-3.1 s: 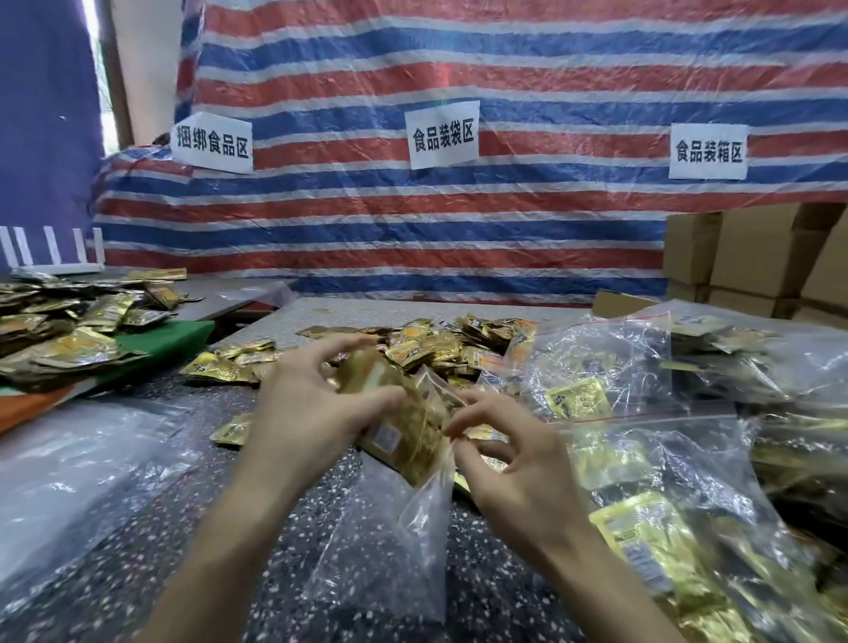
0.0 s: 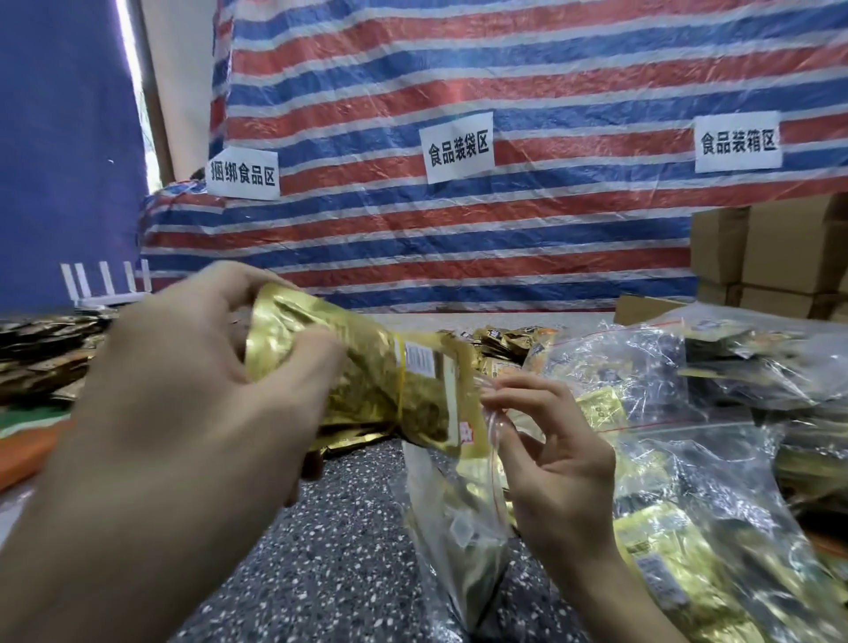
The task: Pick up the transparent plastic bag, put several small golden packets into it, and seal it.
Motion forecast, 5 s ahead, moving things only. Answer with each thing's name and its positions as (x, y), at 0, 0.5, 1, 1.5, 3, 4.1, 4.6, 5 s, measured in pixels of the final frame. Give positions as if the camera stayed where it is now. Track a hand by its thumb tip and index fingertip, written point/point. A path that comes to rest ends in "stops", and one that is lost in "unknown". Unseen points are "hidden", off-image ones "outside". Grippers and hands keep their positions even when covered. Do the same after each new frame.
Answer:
transparent zip bag: (460, 524) (465, 533) (444, 503) (436, 471) (456, 545) (445, 469) (451, 479) (437, 475)
bundle of golden packets: (464, 570) (462, 593) (452, 590) (427, 539) (425, 609) (438, 556) (437, 583) (417, 576)
bundle of golden packets: (368, 375) (472, 472) (424, 508) (427, 470) (469, 564) (444, 488) (441, 517) (431, 510)
left hand: (351, 327)/(326, 302) (487, 382)/(462, 404) (406, 446)/(406, 451) (378, 365)/(379, 363) (437, 441)/(433, 459) (334, 365)/(369, 377) (348, 373)/(375, 387) (365, 369)/(384, 388)
right hand: (487, 416)/(482, 399) (485, 424)/(477, 404) (496, 420)/(497, 413) (475, 425)/(495, 418) (470, 442)/(455, 447) (559, 368)/(523, 390) (567, 376)/(534, 382) (396, 394)/(417, 350)

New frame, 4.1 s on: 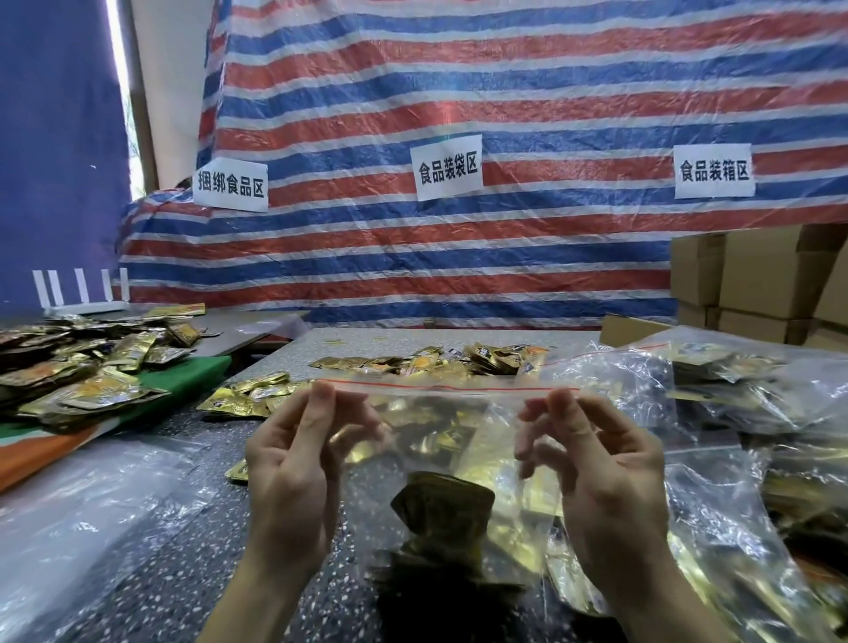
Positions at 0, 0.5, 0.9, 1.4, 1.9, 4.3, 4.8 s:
transparent zip bag: (444, 497) (460, 507) (471, 502) (480, 507) (470, 508) (455, 516) (457, 514)
bundle of golden packets: (437, 590) (436, 619) (415, 612) hidden hidden (414, 613) (449, 607)
bundle of golden packets: (444, 517) (439, 547) (429, 540) (419, 550) (415, 561) (420, 565) (464, 550)
left hand: (331, 387)/(365, 399) (344, 395)/(371, 409) (363, 391)/(381, 410) (364, 392)/(390, 408) (362, 400)/(388, 425) unknown
right hand: (561, 395)/(522, 414) (566, 401)/(533, 406) (396, 420)/(416, 373) (354, 403)/(383, 401) (400, 419)/(410, 423) (548, 446)/(557, 451) (613, 490)/(607, 455)

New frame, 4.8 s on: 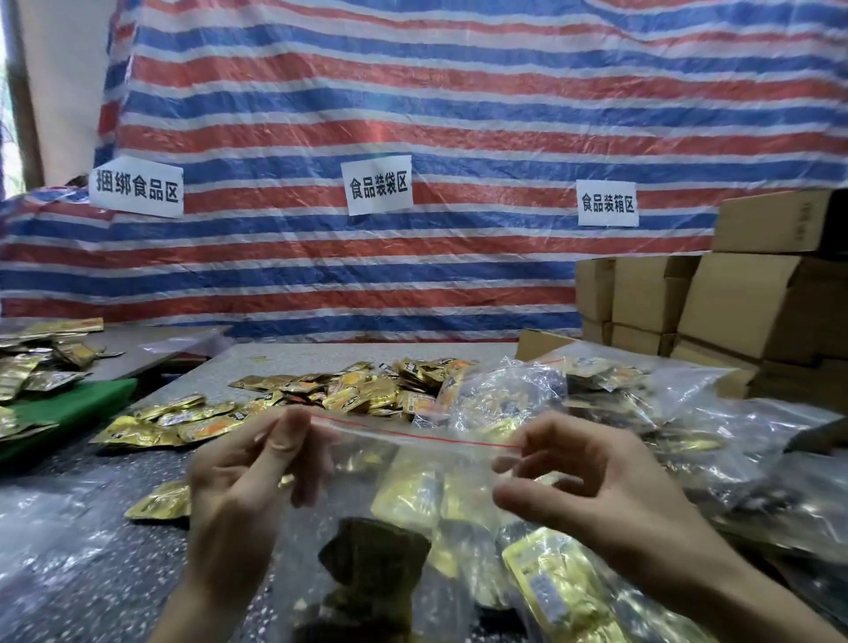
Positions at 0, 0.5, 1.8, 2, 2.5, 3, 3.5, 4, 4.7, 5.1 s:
transparent zip bag: (384, 530) (462, 454) (554, 376) stops
bundle of golden packets: (358, 623) (471, 545) hidden hidden hidden hidden hidden hidden hidden hidden
bundle of golden packets: (374, 567) (484, 478) hidden hidden hidden hidden hidden hidden hidden hidden
transparent zip bag: hidden hidden hidden hidden outside outside (289, 499) (291, 524) (352, 501) (349, 423)
left hand: (298, 410)/(328, 445) (423, 320)/(444, 352) (339, 496)/(354, 511) (298, 542)/(309, 545) (29, 569)/outside (84, 474)/(86, 478) (347, 521)/(356, 507) (359, 532)/(365, 535) (310, 538)/(302, 513) (331, 388)/(357, 357)
right hand: (494, 500)/(497, 468) (530, 458)/(539, 401) (441, 480)/(433, 501) (422, 503)/(420, 517) (423, 500)/(415, 502) (394, 484)/(384, 488) (373, 468)/(377, 499) (362, 539)/(358, 562) (412, 510)/(431, 524) (380, 377)/(399, 369)

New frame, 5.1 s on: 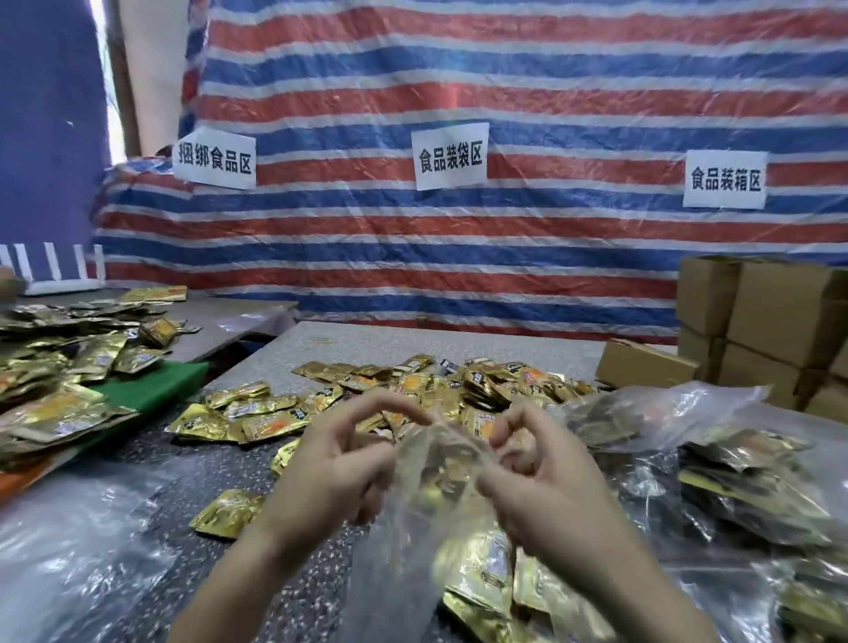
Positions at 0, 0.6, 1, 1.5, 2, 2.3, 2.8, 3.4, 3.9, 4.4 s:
transparent zip bag: (417, 530) (431, 526) (417, 533) (414, 544) (430, 550) (435, 550) (433, 565) (414, 530) stops
bundle of gold and orange packets: (399, 467) (399, 464) (388, 466) (375, 376) (383, 428) (409, 446) (424, 509) (424, 561) (410, 585) (410, 572)
bundle of gold and orange packets: (328, 497) (328, 497) (328, 497) (328, 497) (328, 497) (328, 498) (328, 499) (328, 500) (334, 466) (366, 355)
left hand: (396, 470)/(430, 434) (410, 495)/(416, 440) (378, 440)/(393, 427) (358, 332)/(355, 346) (370, 372)/(355, 398) (403, 400)/(385, 424) (427, 421)/(402, 419) (350, 485)/(339, 457) (352, 489)/(330, 442) (347, 374)/(348, 337)
right hand: (459, 472)/(484, 459) (488, 475)/(483, 459) (453, 465)/(450, 457) (425, 494)/(444, 438) (405, 516)/(436, 423) (402, 525)/(419, 409) (401, 505)/(410, 405) (437, 469)/(445, 453) (438, 462)/(437, 435) (431, 459)/(430, 422)

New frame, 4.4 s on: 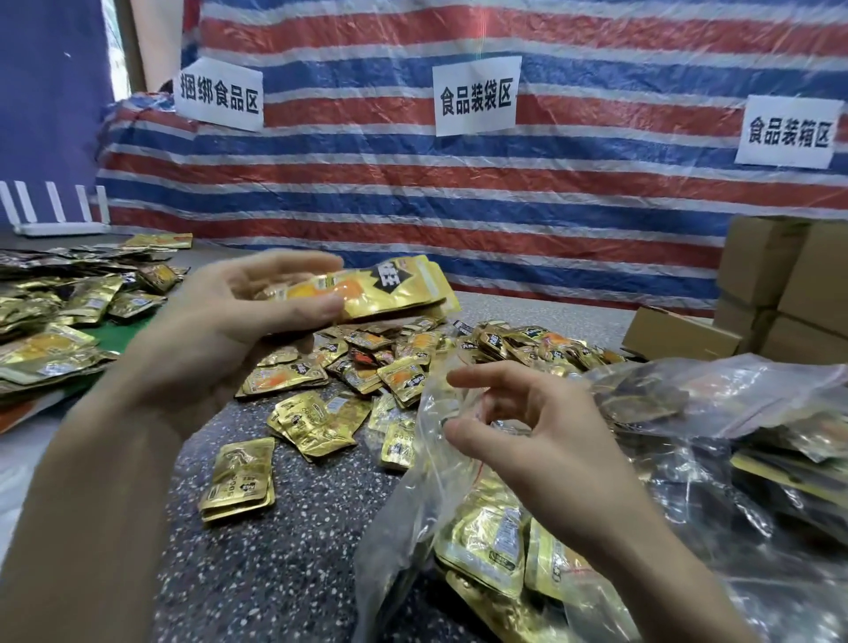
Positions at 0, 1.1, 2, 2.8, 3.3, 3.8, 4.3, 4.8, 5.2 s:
transparent zip bag: (413, 504) (380, 532) (446, 520) (446, 499) (445, 500) (446, 501) (453, 521) stops
bundle of gold and orange packets: (411, 557) (390, 571) (469, 606) (466, 596) (487, 600) (484, 596) (491, 597) (498, 598) (505, 598)
bundle of gold and orange packets: (364, 294) (390, 404) (410, 533) (396, 525) (401, 546) (399, 530) (411, 531) (398, 531) (393, 555)
left hand: (339, 317)/(345, 274) (408, 451)/(424, 339) (372, 457)/(389, 434) (375, 400)/(361, 402) (372, 415)/(360, 408) (393, 406)/(394, 388) (485, 430)/(496, 427) (503, 411)/(496, 418) (499, 414)/(482, 423)
right hand: (442, 426)/(442, 382) (372, 477)/(387, 348) (489, 422)/(467, 423) (521, 426)/(507, 394) (549, 436)/(547, 389) (543, 430)/(539, 397) (491, 424)/(496, 381) (499, 414)/(518, 399) (484, 416)/(494, 418)

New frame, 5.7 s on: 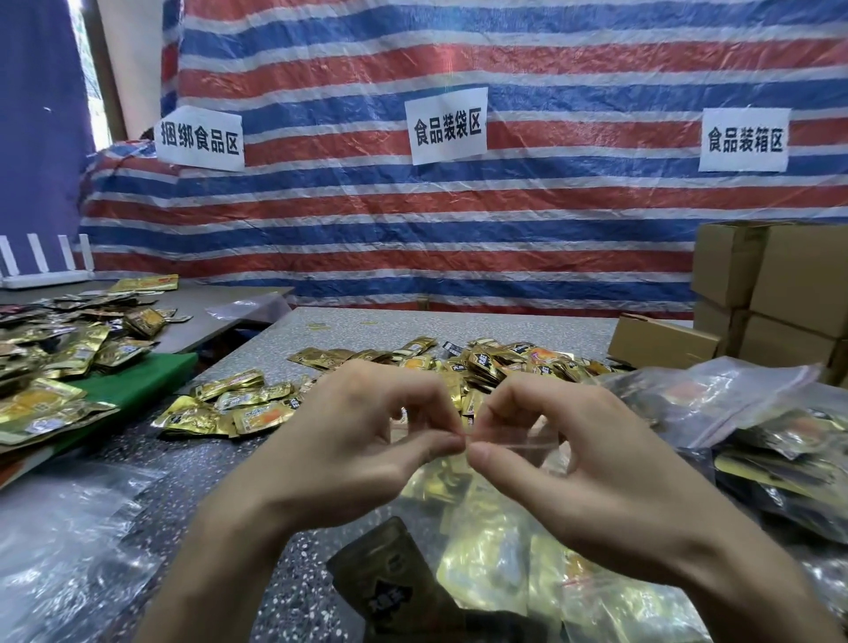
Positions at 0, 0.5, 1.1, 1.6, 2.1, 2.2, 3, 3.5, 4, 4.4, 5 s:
transparent zip bag: (444, 550) (439, 551) (431, 546) (439, 552) (443, 546) (445, 542) (406, 495) (498, 474) (664, 412) stops
bundle of gold and orange packets: (497, 628) hidden hidden hidden hidden hidden hidden (519, 582) hidden hidden hidden
bundle of gold and orange packets: (391, 587) (395, 588) (395, 587) (409, 586) (421, 588) (421, 587) (355, 538) (468, 472) hidden hidden hidden
left hand: (464, 445)/(463, 451) (452, 452)/(450, 455) (438, 453)/(426, 452) (433, 466)/(422, 459) (440, 443)/(423, 453) (429, 444)/(412, 454) (333, 381)/(327, 383) (423, 366)/(428, 346) (486, 420)/(487, 407) (483, 411)/(482, 394) (95, 588)/(75, 579)
right hand: (469, 446)/(485, 457) (446, 458)/(467, 440) (455, 465)/(467, 445) (463, 479)/(484, 479) (427, 470)/(425, 431) (426, 473)/(419, 435) (485, 473)/(537, 454) (513, 391)/(495, 408) (693, 398)/(709, 416) (635, 316)/(657, 286) (448, 439)/(452, 449)

